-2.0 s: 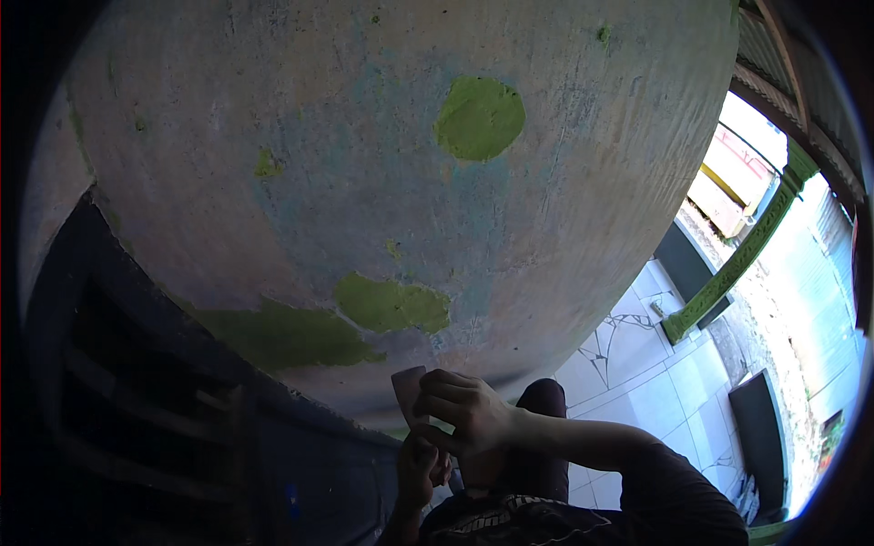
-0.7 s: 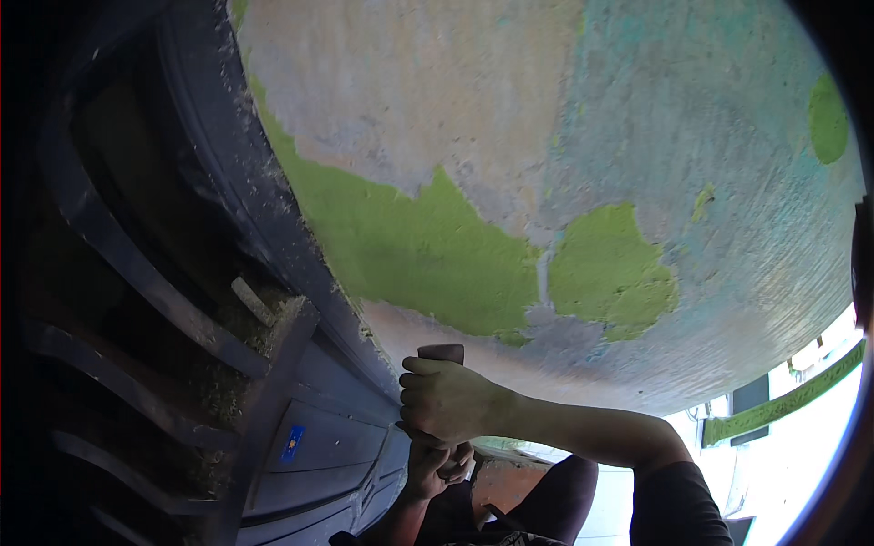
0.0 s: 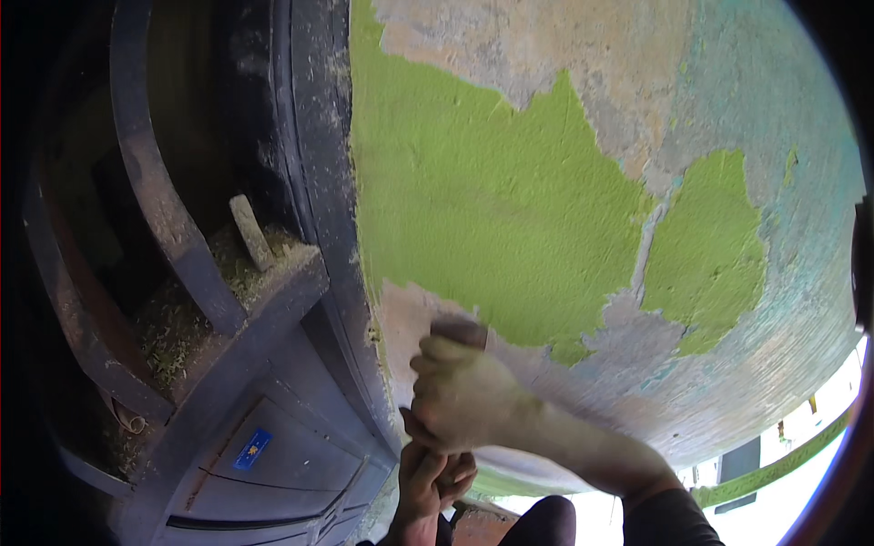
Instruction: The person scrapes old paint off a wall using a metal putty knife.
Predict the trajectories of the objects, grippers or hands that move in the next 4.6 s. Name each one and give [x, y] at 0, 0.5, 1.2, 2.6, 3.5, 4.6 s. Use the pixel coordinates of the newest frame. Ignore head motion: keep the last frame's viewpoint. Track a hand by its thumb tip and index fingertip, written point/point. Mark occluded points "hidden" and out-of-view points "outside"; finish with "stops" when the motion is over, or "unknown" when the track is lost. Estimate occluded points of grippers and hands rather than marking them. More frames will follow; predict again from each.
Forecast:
metal putty knife: [459, 333] [461, 329] [455, 291] [448, 292] [449, 249] [445, 340]
left hand: [437, 454]/[461, 432] [437, 448]/[451, 414] [439, 429]/[446, 387] [412, 422]/[434, 388] [422, 398]/[444, 361] [388, 446]/[416, 454]
right hand: [418, 420]/[449, 413] [419, 421]/[447, 415] [410, 408]/[442, 398] [413, 408]/[434, 394] [395, 378]/[433, 361] [381, 422]/[412, 421]

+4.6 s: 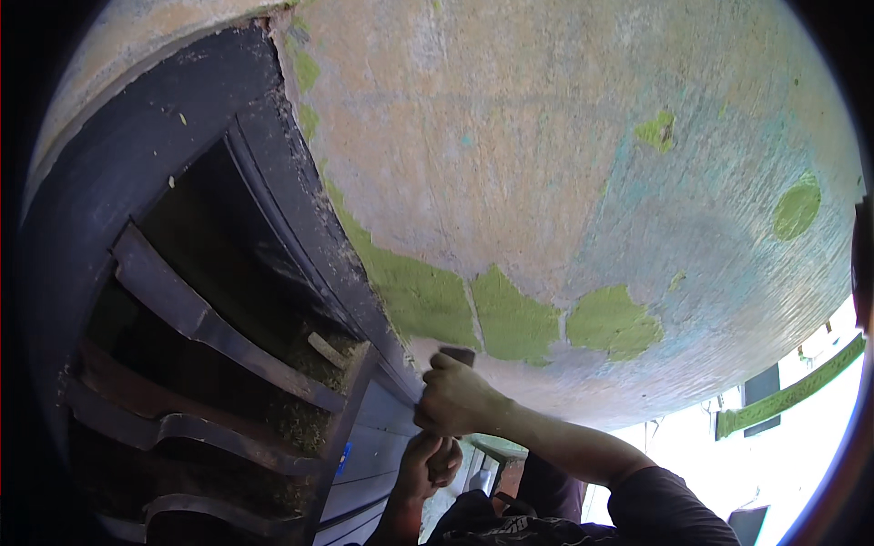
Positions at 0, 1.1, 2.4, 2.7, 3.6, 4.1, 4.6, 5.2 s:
metal putty knife: [456, 358] [469, 349] [454, 341] [443, 320] [443, 303] [427, 278] stops
left hand: [435, 435]/[453, 435] [470, 427]/[485, 422] [452, 417]/[479, 403] [448, 416]/[479, 400] [443, 407]/[466, 421] [427, 402]/[444, 428] [431, 410]/[459, 405] [422, 408]/[459, 392]
right hand: [427, 421]/[446, 416] [456, 412]/[470, 404] [443, 407]/[462, 396] [438, 399]/[458, 388] [421, 389]/[446, 375] [407, 384]/[432, 367] [413, 386]/[435, 372] [404, 388]/[428, 373]

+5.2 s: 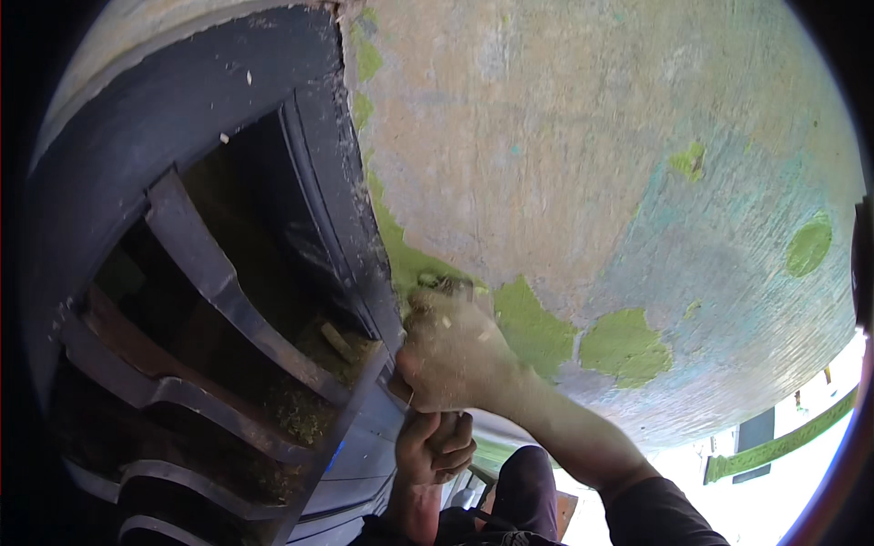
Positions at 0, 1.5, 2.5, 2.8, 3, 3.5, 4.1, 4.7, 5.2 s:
metal putty knife: [447, 287] [465, 377] [449, 333] [444, 316] [451, 339] [450, 355] [440, 335] [436, 332] [452, 340]
left hand: [422, 414]/[461, 402] [451, 448]/[468, 456] [443, 424]/[470, 423] [442, 420]/[468, 423] [440, 420]/[466, 424] [438, 429]/[462, 425] [436, 427]/[458, 408] [424, 428]/[452, 414] [437, 425]/[461, 415]
right hand: [407, 391]/[433, 380] [440, 434]/[456, 428] [426, 411]/[441, 397] [427, 405]/[445, 392] [427, 402]/[444, 393] [424, 412]/[442, 405] [419, 411]/[437, 405] [414, 413]/[429, 408] [422, 413]/[438, 408]

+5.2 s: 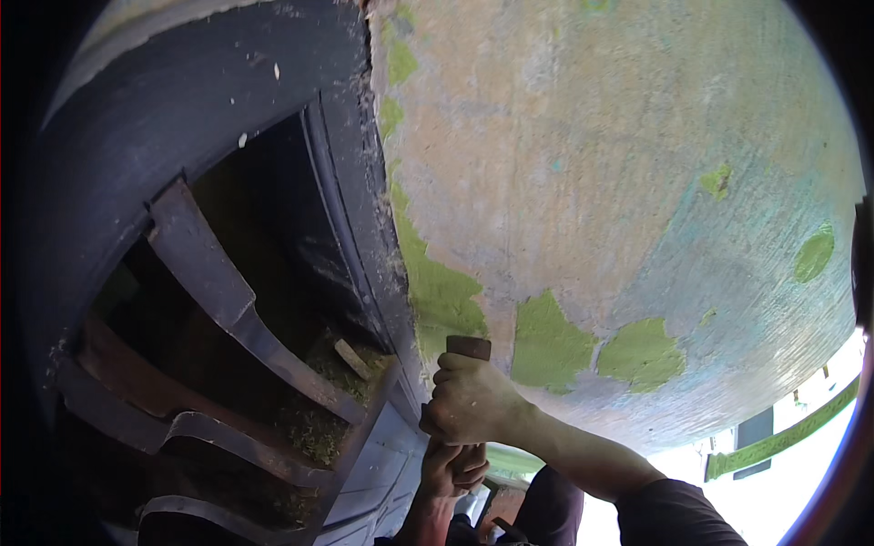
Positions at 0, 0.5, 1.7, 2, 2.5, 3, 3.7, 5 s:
metal putty knife: [468, 349] [454, 313] [461, 319] [448, 261] [453, 488] [482, 405] [451, 359] [440, 338]
left hand: [454, 435]/[478, 424] [438, 434]/[468, 406] [436, 420]/[476, 414] [415, 391]/[457, 376] [460, 491]/[462, 497] [444, 469]/[461, 471] [442, 435]/[465, 438] [425, 423]/[457, 413]
right hand: [440, 422]/[455, 417] [429, 412]/[445, 404] [414, 397]/[445, 389] [392, 365]/[420, 358] [449, 478]/[456, 476] [441, 457]/[460, 454] [439, 426]/[448, 417] [419, 415]/[441, 406]

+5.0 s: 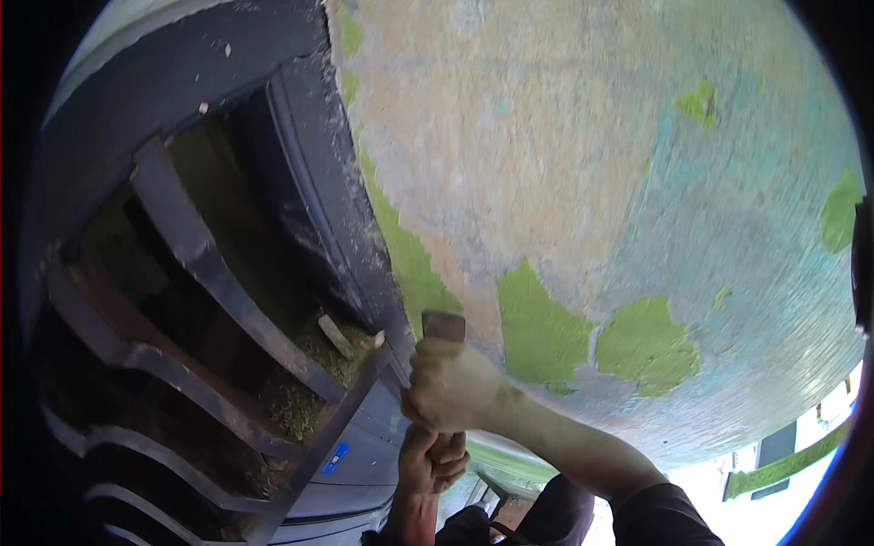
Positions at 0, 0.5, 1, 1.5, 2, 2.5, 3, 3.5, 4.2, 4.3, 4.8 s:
metal putty knife: [442, 329] [434, 318] [446, 323] [465, 372] [463, 361] [455, 342] [454, 331] [458, 345] [459, 338] [454, 322] [463, 317]
left hand: [420, 416]/[457, 408] [412, 415]/[444, 423] [404, 420]/[426, 432] [437, 436]/[446, 444] [431, 425]/[450, 429] [427, 416]/[446, 421] [420, 414]/[439, 418] [428, 421]/[442, 428] [423, 411]/[433, 426] [421, 408]/[431, 417] [430, 411]/[437, 435]
right hand: [415, 407]/[439, 399] [409, 407]/[425, 400] [407, 408]/[422, 402] [424, 429]/[444, 422] [433, 423]/[444, 416] [424, 412]/[436, 408] [416, 409]/[428, 405] [426, 416]/[437, 412] [416, 411]/[429, 401] stops

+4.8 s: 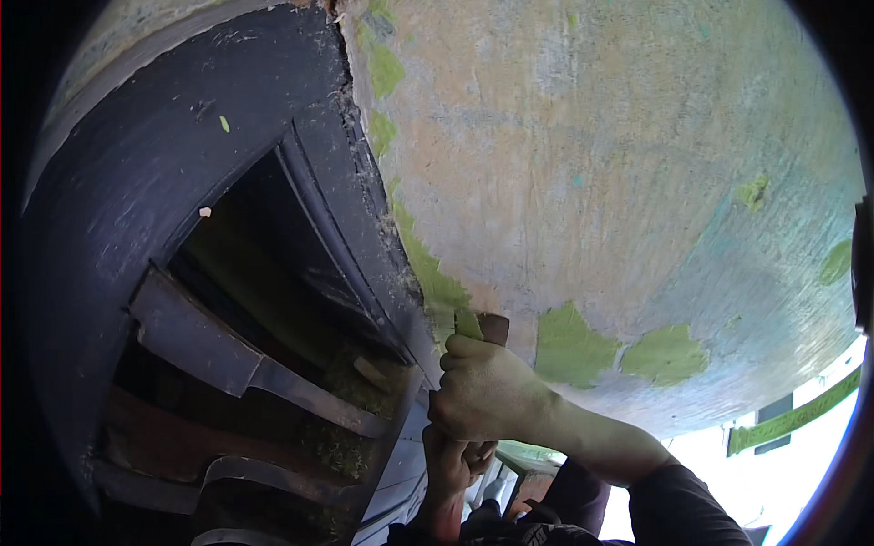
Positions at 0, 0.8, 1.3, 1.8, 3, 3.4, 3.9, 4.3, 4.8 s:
metal putty knife: [483, 330] [490, 318] [446, 254] [479, 498] [476, 396] [473, 380] [475, 375] [475, 357] [462, 360]
left hand: [466, 424]/[473, 443] [470, 415]/[491, 422] [439, 395]/[460, 394] [464, 509]/[447, 512] [462, 426]/[484, 424] [458, 427]/[469, 418] [456, 430]/[470, 429] [456, 425]/[473, 430] [452, 420]/[465, 408]
right hand: [451, 421]/[464, 413] [455, 417]/[474, 404] [405, 386]/[448, 365] [557, 478]/[553, 477] [497, 428]/[502, 424] [460, 386]/[447, 388] [461, 386]/[453, 396] [456, 377]/[450, 392] [461, 380]/[458, 383]

